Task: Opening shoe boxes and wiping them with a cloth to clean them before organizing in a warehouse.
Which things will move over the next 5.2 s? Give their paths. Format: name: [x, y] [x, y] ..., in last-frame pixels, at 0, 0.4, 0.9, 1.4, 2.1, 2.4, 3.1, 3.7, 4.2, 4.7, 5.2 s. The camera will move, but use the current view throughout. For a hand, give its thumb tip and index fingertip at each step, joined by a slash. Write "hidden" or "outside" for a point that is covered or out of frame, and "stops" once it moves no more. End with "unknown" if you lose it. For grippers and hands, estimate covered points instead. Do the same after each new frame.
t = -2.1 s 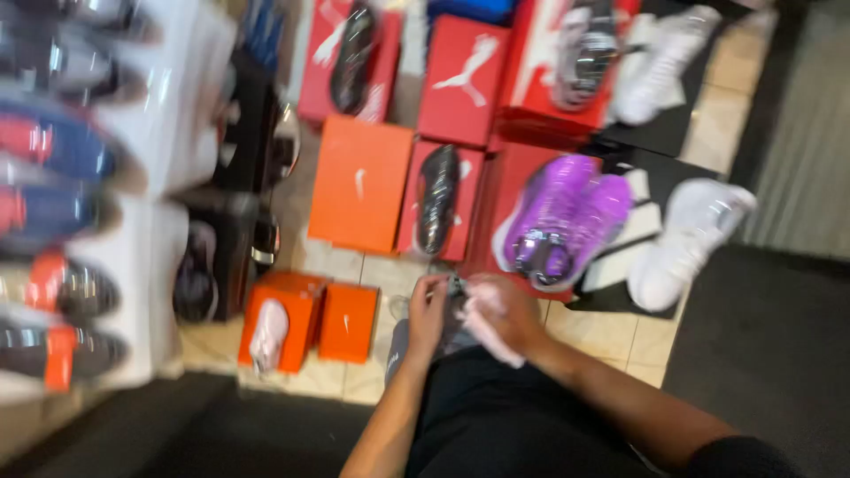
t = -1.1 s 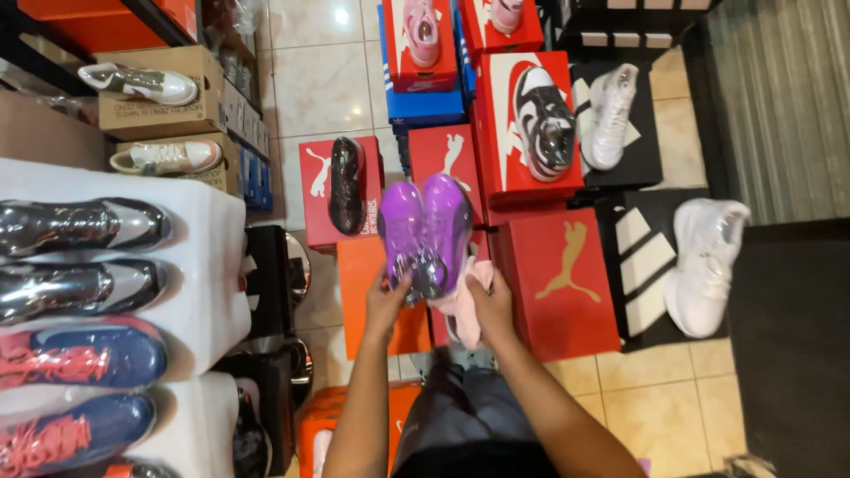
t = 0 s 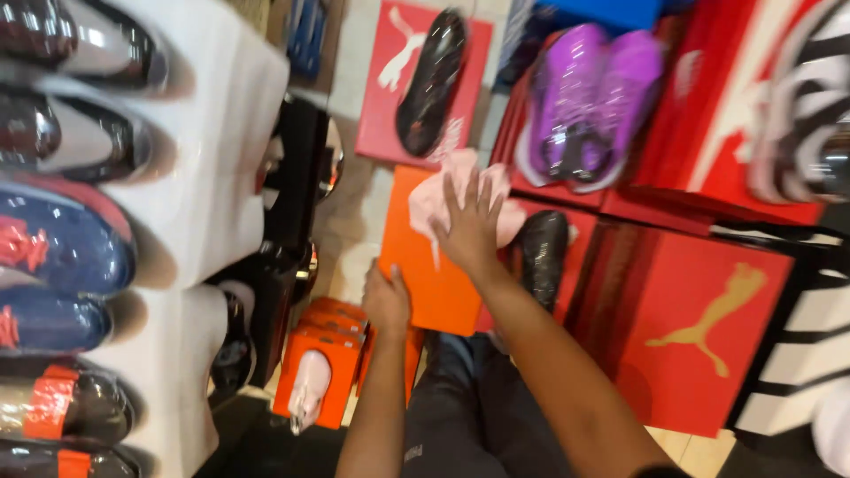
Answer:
pink cloth: [458, 202] [444, 219] [417, 192] [396, 178] [421, 157] [457, 184] [422, 263] [455, 290] [465, 315] [458, 343] [401, 263]
orange Nike shoe box: [433, 259] [433, 259] [435, 232] [432, 246] [411, 248] [405, 252] [401, 233] [409, 234] [419, 232] [424, 233] [428, 232]
left hand: [395, 266]/[376, 260] [397, 258]/[394, 256] [409, 288]/[395, 299] [408, 292]/[413, 291] [391, 296]/[397, 297] [388, 292]/[379, 309] [382, 299]/[366, 301] [384, 289]/[369, 297] [395, 286]/[382, 289] [408, 282]/[376, 280] [408, 288]/[377, 279]
right hand: [432, 220]/[449, 177] [450, 229]/[433, 210] [380, 228]/[385, 199] [369, 236]/[393, 210] [424, 161]/[446, 160] [439, 204]/[447, 176] [411, 291]/[407, 258] [442, 288]/[468, 282] [466, 303]/[445, 305] [454, 319]/[459, 320] [402, 276]/[394, 261]

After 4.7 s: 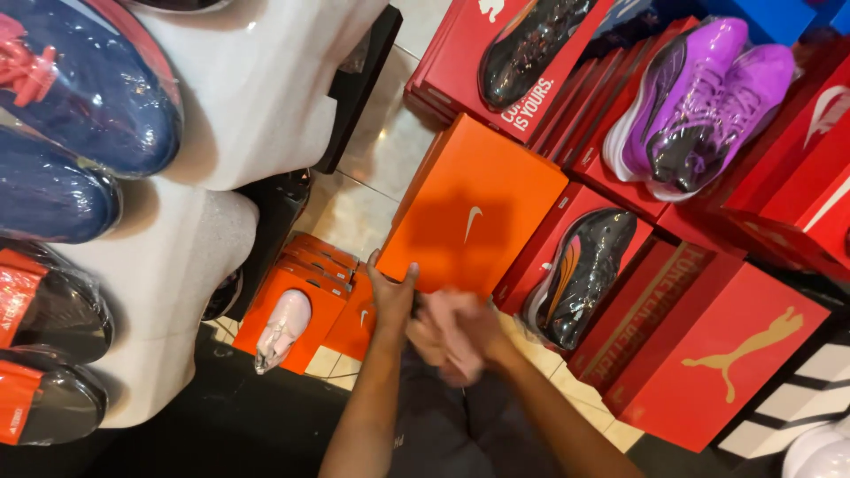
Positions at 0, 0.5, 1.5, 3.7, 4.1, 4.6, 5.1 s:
pink cloth: [452, 335] [419, 237] [618, 345] [623, 342] [651, 305] [446, 321] [466, 338]
orange Nike shoe box: [471, 215] [480, 212] [499, 251] [501, 247] [482, 247] [501, 247] [479, 233]
left hand: [420, 260]/[379, 247] [416, 265]/[381, 246] [519, 396]/[513, 378] [631, 360]/[639, 339] [634, 306]/[638, 298] [431, 291]/[446, 296] [448, 287]/[436, 291]
right hand: [455, 309]/[456, 310] [418, 252]/[409, 232] [630, 328]/[605, 313] [636, 351]/[690, 319] [617, 354]/[663, 326] [561, 315]/[611, 268] [529, 206]/[546, 167]

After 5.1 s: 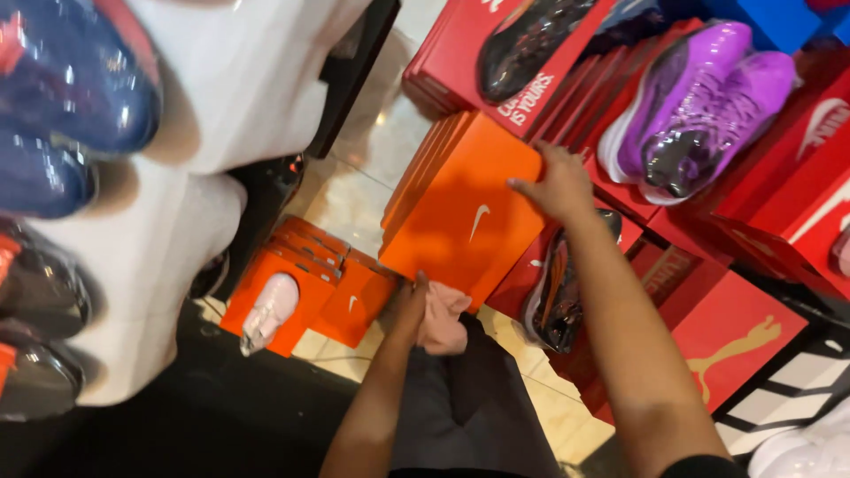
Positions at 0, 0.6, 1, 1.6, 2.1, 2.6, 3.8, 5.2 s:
pink cloth: [442, 319] [363, 392] [366, 417] [363, 381] [356, 379] [423, 347] [380, 213] [410, 161]
orange Nike shoe box: [467, 215] [389, 287] [381, 341] [371, 330] [362, 326] [347, 318] stops
orange Nike shoe box: hidden [455, 226] [455, 226] [455, 226] [455, 226] [455, 226] [458, 204] [418, 208]
left hand: [425, 265]/[417, 270] [335, 354]/[339, 351] [342, 385]/[358, 391] [344, 359]/[349, 365] [333, 369]/[329, 376] [399, 341]/[412, 328] [414, 238]/[393, 246] [378, 241]/[364, 254]
right hand: [512, 185]/[532, 146] [433, 287]/[439, 240] [392, 340]/[398, 309] [378, 319]/[381, 298] [391, 315]/[395, 291] [428, 359]/[430, 330] [364, 232]/[373, 215] [402, 199]/[404, 180]

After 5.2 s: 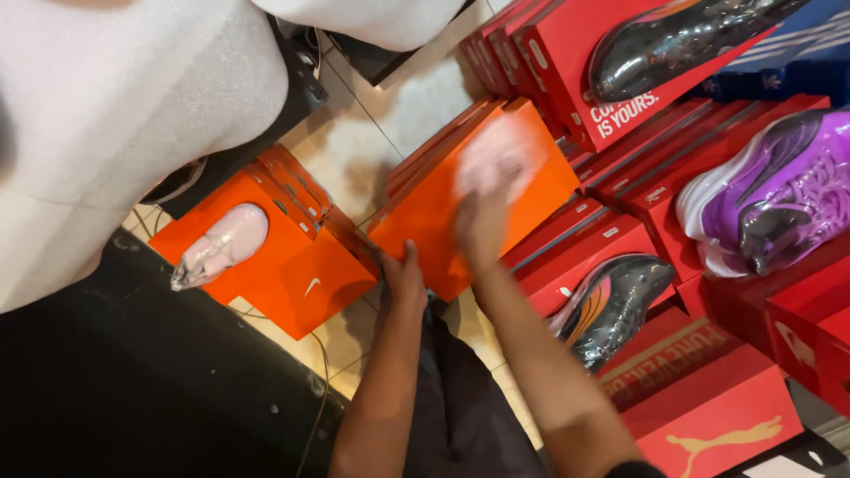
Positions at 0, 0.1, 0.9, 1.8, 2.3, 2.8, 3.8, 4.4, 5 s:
pink cloth: [495, 157] [440, 201] [521, 182] [519, 246] [526, 246] [432, 290] [475, 214] [465, 238] [480, 182]
orange Nike shoe box: [458, 206] [462, 196] [454, 197] [493, 206] [498, 196] [489, 206] [509, 202] [496, 202] [487, 209]
left hand: [408, 230]/[381, 236] [403, 224]/[377, 235] [371, 213]/[362, 221] [450, 200]/[438, 171] [443, 194]/[428, 172] [449, 202]/[435, 173] [429, 207]/[400, 182] [469, 267]/[475, 227] [473, 182]/[454, 175]
right hand: [468, 196]/[479, 175] [423, 239]/[428, 223] [484, 189]/[517, 169] [550, 214]/[552, 226] [557, 208]/[533, 210] [440, 283]/[432, 271] [453, 232]/[465, 204] [527, 224]/[547, 194] [511, 205]/[561, 169]

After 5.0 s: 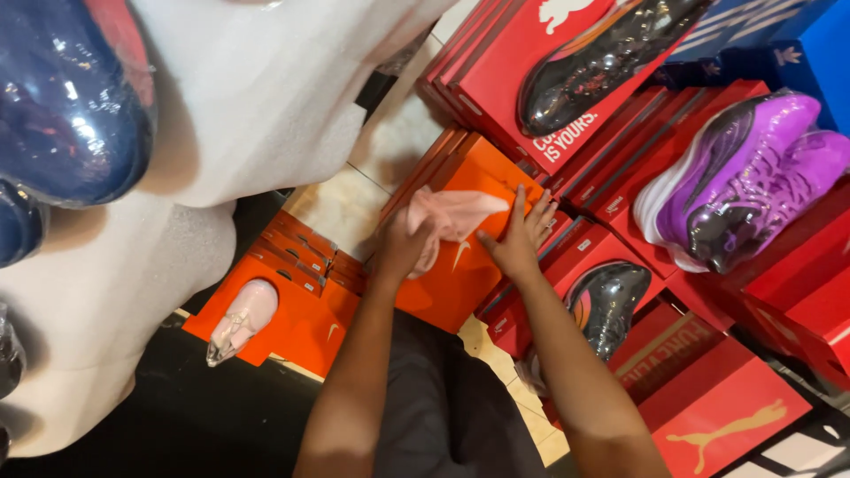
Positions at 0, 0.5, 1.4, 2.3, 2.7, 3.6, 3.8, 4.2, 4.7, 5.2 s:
pink cloth: [445, 219] [539, 315] [559, 283] [539, 328] [506, 273] [396, 330] [404, 326] [409, 313] [366, 349] [312, 449]
orange Nike shoe box: [462, 239] [484, 268] [519, 269] [501, 255] [505, 262] [445, 243] [447, 244] [443, 242] [409, 319] [320, 437]
left hand: [437, 223]/[420, 218] [520, 313]/[520, 288] [560, 310]/[562, 286] [538, 374]/[530, 361] [514, 295]/[517, 271] [409, 304]/[396, 283] [393, 289]/[394, 292] [394, 277]/[397, 298] [351, 320]/[359, 322] [297, 419]/[309, 422]
right hand: [481, 233]/[521, 187] [599, 337]/[568, 309] [537, 357]/[571, 317] [562, 341]/[594, 305] [535, 327]/[580, 295] [447, 220]/[500, 187] [479, 207]/[505, 177] [479, 202]/[507, 170] [466, 251]/[475, 225] [371, 378]/[375, 336]

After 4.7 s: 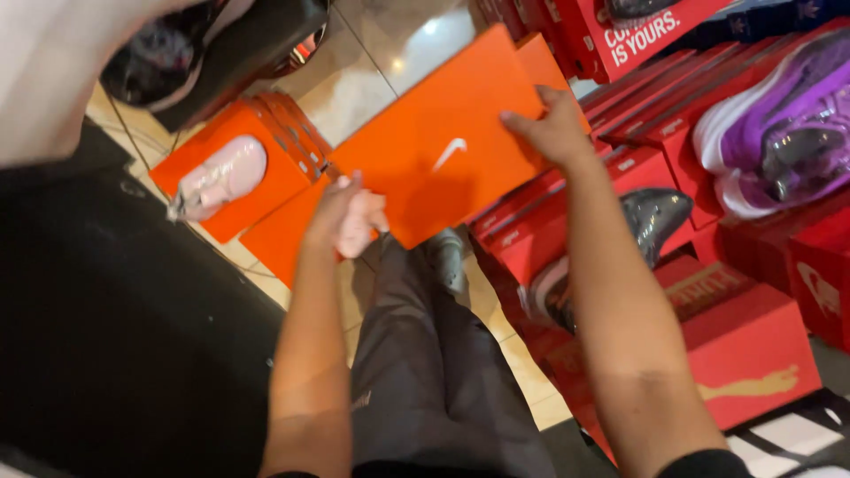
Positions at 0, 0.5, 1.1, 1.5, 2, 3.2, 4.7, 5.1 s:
pink cloth: [361, 220] [267, 329] [262, 308] [254, 302] [422, 243] outside outside outside
orange Nike shoe box: [441, 143] [280, 291] [275, 261] [287, 263] stops
orange Nike shoe box: [547, 69] [547, 69] [547, 69] [547, 69] [453, 171] outside outside outside
left hand: [355, 182]/[362, 190] [261, 291]/[271, 303] [248, 278]/[252, 288] [239, 284]/[229, 284] [414, 214]/[397, 209] outside/[545, 450] outside outside
right hand: [508, 125]/[524, 103] [354, 262]/[369, 223] [329, 254]/[346, 225] [343, 239]/[353, 211] [510, 138]/[544, 119] outside outside outside

